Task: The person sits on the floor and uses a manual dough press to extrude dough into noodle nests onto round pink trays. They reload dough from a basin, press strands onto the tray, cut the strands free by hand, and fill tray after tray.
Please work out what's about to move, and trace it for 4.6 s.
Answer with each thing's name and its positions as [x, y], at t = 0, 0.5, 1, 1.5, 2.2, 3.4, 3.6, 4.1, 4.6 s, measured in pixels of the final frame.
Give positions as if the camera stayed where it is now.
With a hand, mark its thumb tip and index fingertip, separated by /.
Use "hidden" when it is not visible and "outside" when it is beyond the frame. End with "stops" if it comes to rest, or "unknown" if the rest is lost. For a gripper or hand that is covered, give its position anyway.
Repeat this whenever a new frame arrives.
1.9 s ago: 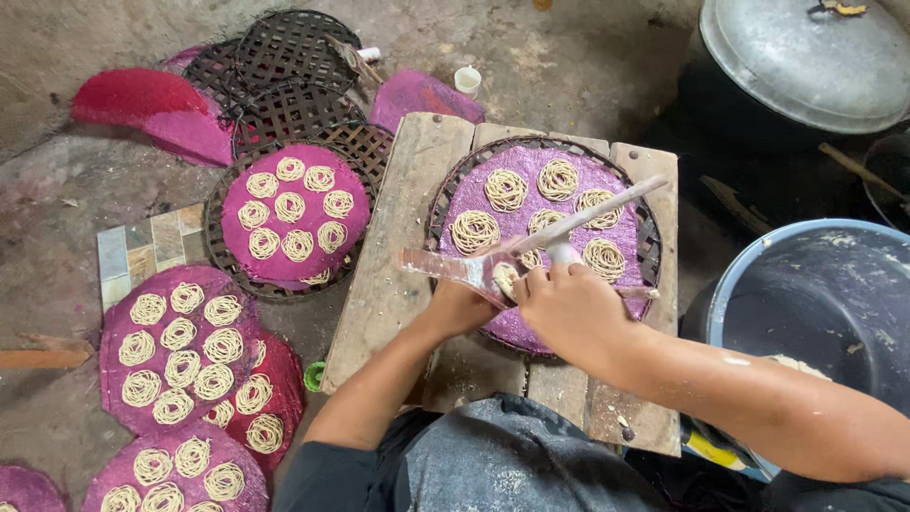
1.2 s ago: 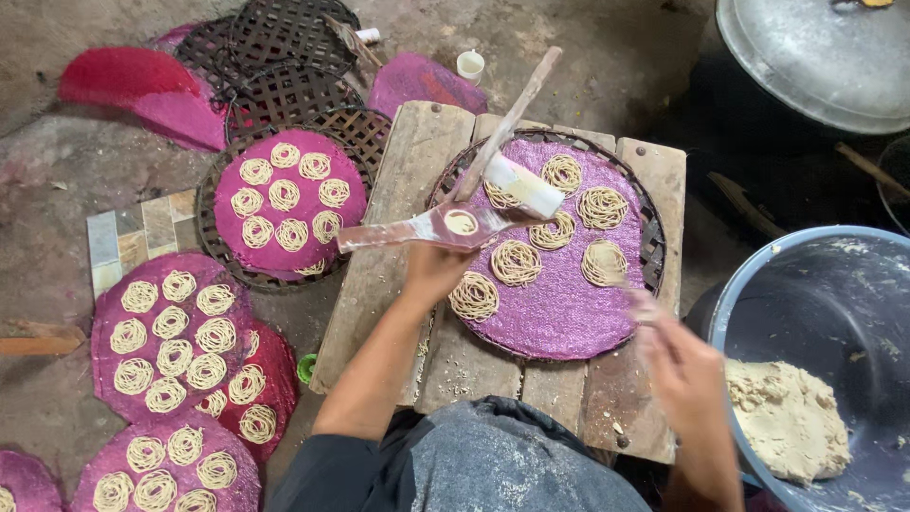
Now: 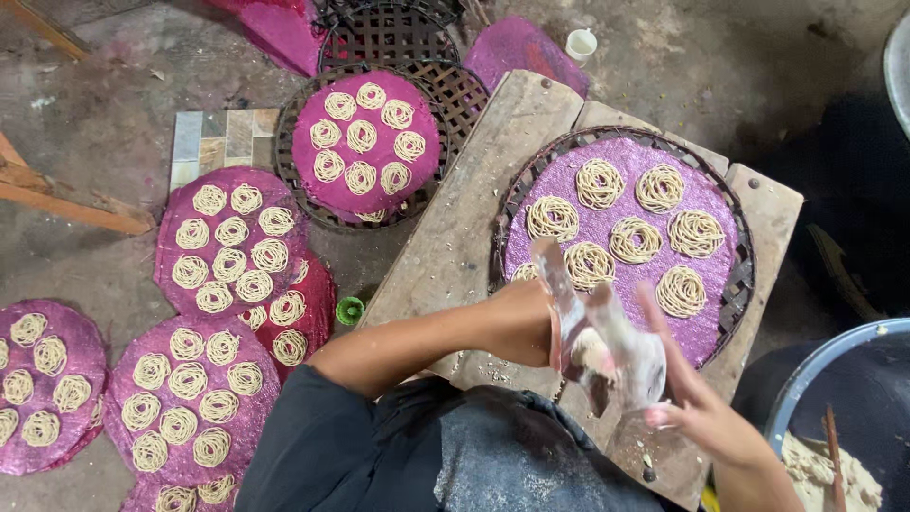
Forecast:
wooden dough press: [597, 348] [754, 334] [676, 299] [640, 265] [639, 269] [694, 263] [719, 275] [682, 312] [578, 229]
left hand: [578, 368]/[598, 339] [503, 245]/[486, 223] [608, 146]/[650, 156] [558, 150]/[577, 152] [550, 156]/[575, 159] [576, 248]/[581, 214] [554, 273]/[565, 252] [564, 250]/[577, 214] [459, 129]/[502, 151]
right hand: [646, 406]/[650, 308] [696, 403]/[697, 356] [741, 370]/[648, 343] [687, 298]/[668, 332] [676, 294]/[666, 339] [721, 307]/[689, 310] [762, 337]/[698, 322] [729, 371]/[659, 358] [607, 252]/[607, 285]

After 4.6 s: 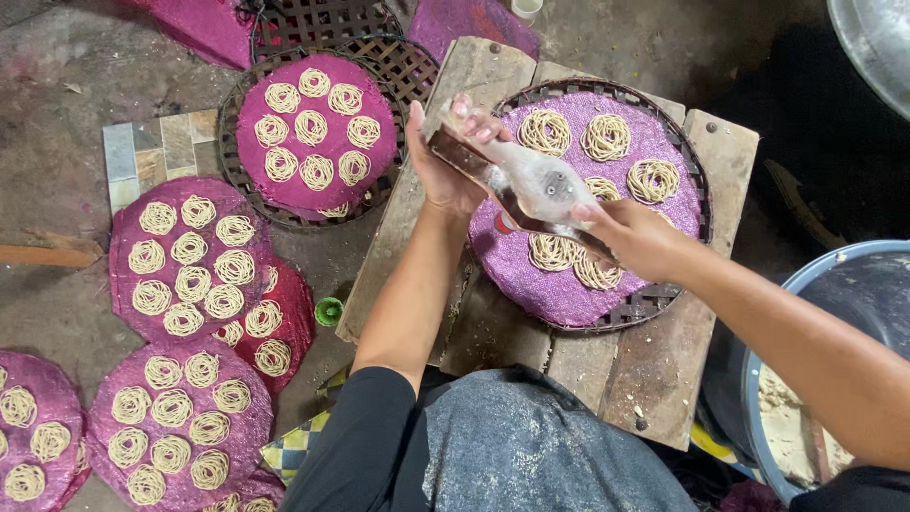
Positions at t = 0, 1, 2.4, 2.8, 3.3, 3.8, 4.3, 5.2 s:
wooden dough press: [543, 191] [557, 180] [458, 347] [468, 360] [467, 356] [463, 307] [396, 272] [398, 250]
bright pink round mesh mat: hidden hidden outside outside outside outside outside [587, 211]
left hand: [407, 101]/[455, 118] [440, 103]/[501, 117] [491, 377]/[497, 350] [495, 393]/[503, 368] [492, 391]/[500, 365] [483, 337]/[488, 313] [431, 292]/[429, 272] [435, 264]/[431, 244]
right hand: [575, 210]/[579, 243] [587, 200]/[595, 192] outside outside outside outside [725, 352]/[733, 342] [568, 292]/[566, 265]

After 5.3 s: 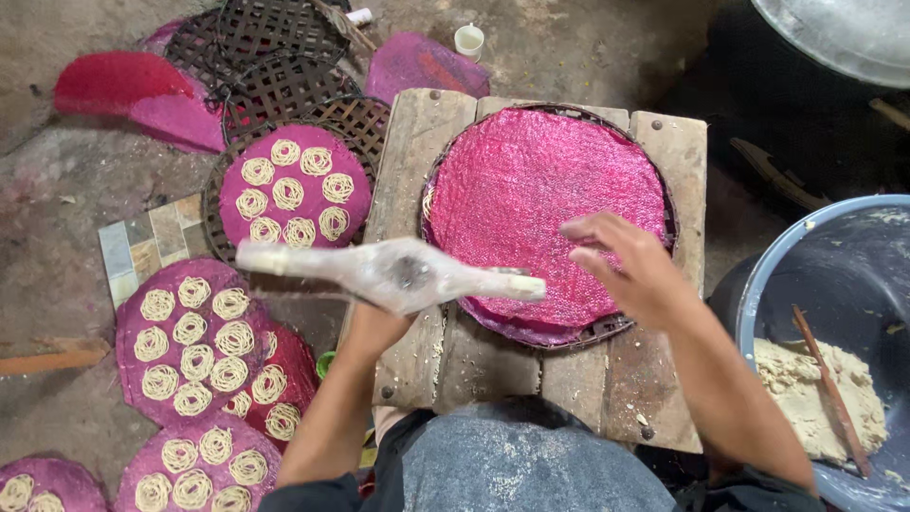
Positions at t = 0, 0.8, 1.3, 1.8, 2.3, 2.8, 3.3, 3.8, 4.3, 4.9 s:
wooden dough press: [401, 276] [494, 209] [488, 202] [509, 188] [535, 172] [511, 401] [490, 277] [415, 241] [352, 277] [375, 284]
left hand: [435, 283]/[430, 267] [355, 145]/[393, 159] [352, 143]/[387, 158] [387, 143]/[440, 138] [460, 227]/[451, 187] [496, 420]/[533, 382] [441, 296]/[465, 285] [418, 291]/[424, 284] [387, 305]/[393, 303] [400, 284]/[387, 251]
right hand: [571, 251]/[562, 230] [535, 222]/[546, 245] [520, 211]/[537, 228] [538, 198]/[551, 202] [552, 207]/[563, 199] [581, 415]/[579, 369] [670, 301]/[658, 268] [673, 216]/[680, 174] [636, 267]/[645, 244] [491, 278]/[488, 249]

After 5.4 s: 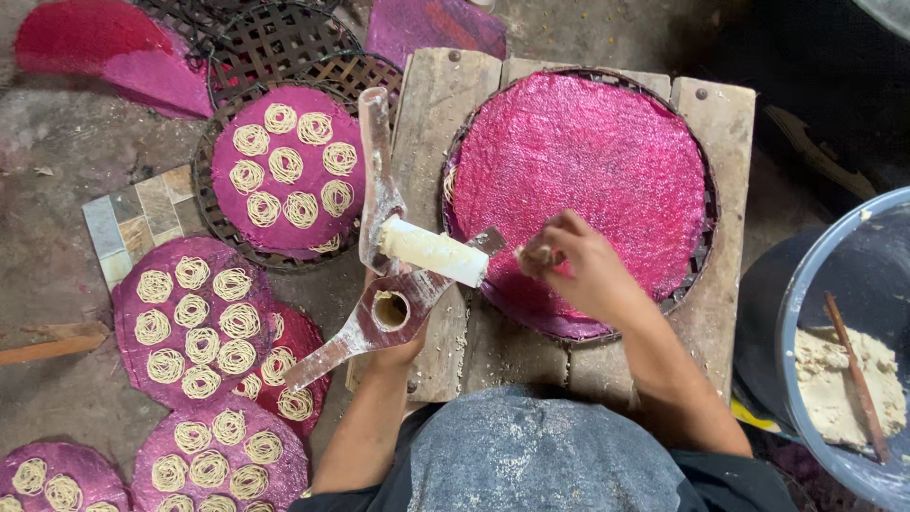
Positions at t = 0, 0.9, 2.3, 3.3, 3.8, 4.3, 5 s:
wooden dough press: [395, 282] [496, 238] [681, 251] [760, 306] [772, 307] [756, 298] [610, 232]
wooden dough stick: [855, 377] [855, 377] [855, 377] [845, 420] [768, 392] [825, 368] [796, 293]
dough noodle nest: [537, 257] [559, 287] [739, 301] hidden hidden hidden hidden
left hand: [422, 279]/[399, 237] [510, 267]/[481, 205] [688, 279]/[680, 197] [755, 348]/[751, 321] [756, 350]/[760, 324] [766, 329]/[818, 264] [616, 260]/[631, 200]
right hand: [533, 268]/[527, 259] [572, 283]/[554, 263] [701, 346]/[707, 278] [857, 434]/[846, 431] [792, 422]/[778, 402] [891, 403]/[856, 378] [693, 277]/[687, 245]

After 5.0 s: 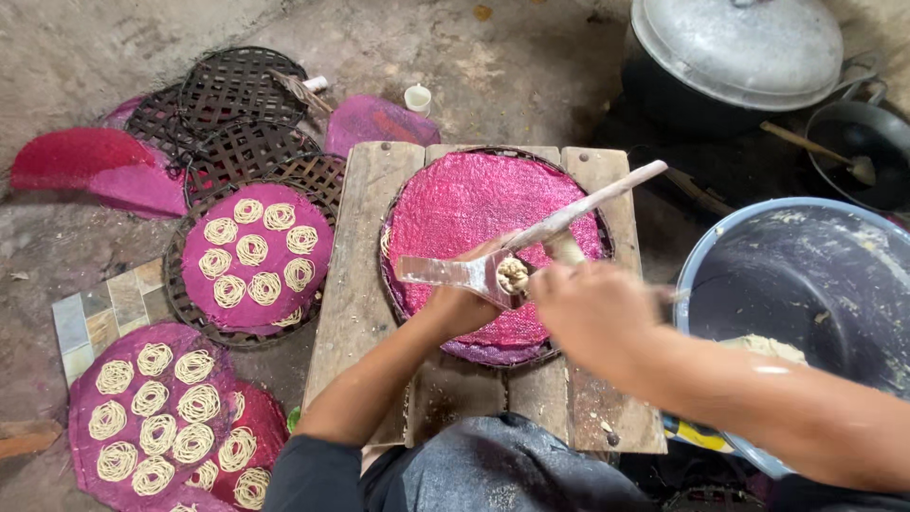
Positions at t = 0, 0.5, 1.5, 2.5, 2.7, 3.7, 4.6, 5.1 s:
wooden dough press: [512, 267] [478, 226] [519, 314] [508, 288] [512, 258] [504, 232] [484, 244] [455, 207]
wooden dough stick: [647, 293] [524, 258] [692, 342] stops
left hand: [522, 291]/[521, 240] [489, 248]/[456, 198] [506, 346]/[508, 309] [374, 242]/[420, 169] [384, 205]/[409, 196] [385, 176]/[407, 171] [347, 199]/[403, 175] [331, 165]/[363, 164]
right hand: [574, 293]/[565, 268] [545, 284]/[537, 255] [590, 300]/[611, 229] [581, 280]/[546, 340] [569, 264]/[563, 302] [554, 244]/[576, 270] [539, 236]/[532, 287] [491, 208]/[509, 253]

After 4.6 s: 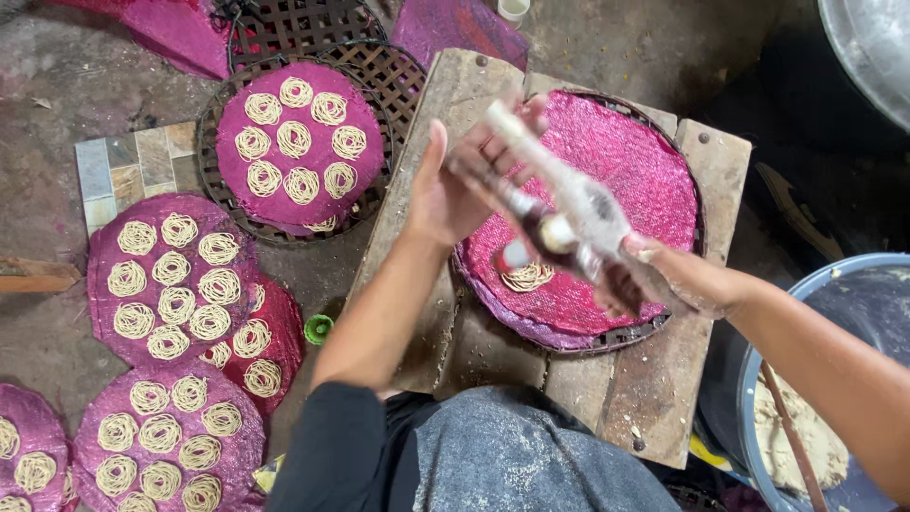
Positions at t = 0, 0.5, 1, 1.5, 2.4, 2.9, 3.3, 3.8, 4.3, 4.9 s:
wooden dough press: [576, 225] [552, 170] [560, 158] [571, 138] [557, 99] [557, 100] [585, 82] [610, 67] [609, 169] [592, 163]
left hand: [438, 131]/[507, 116] [420, 77]/[459, 86] [430, 71]/[468, 85] [493, 102]/[518, 133] outside/[469, 7] outside/[472, 17] [463, 2]/outside [534, 100]/[527, 68] [490, 62]/[530, 95] [478, 68]/[516, 96]
right hand: [639, 233]/[604, 281] [593, 183]/[591, 236] [600, 170]/[607, 226] [607, 159]/[603, 185] [596, 127]/[597, 162] [594, 113]/[595, 158] [621, 98]/[620, 113] [640, 87]/[651, 92] [655, 188]/[644, 218] [631, 181]/[632, 190]

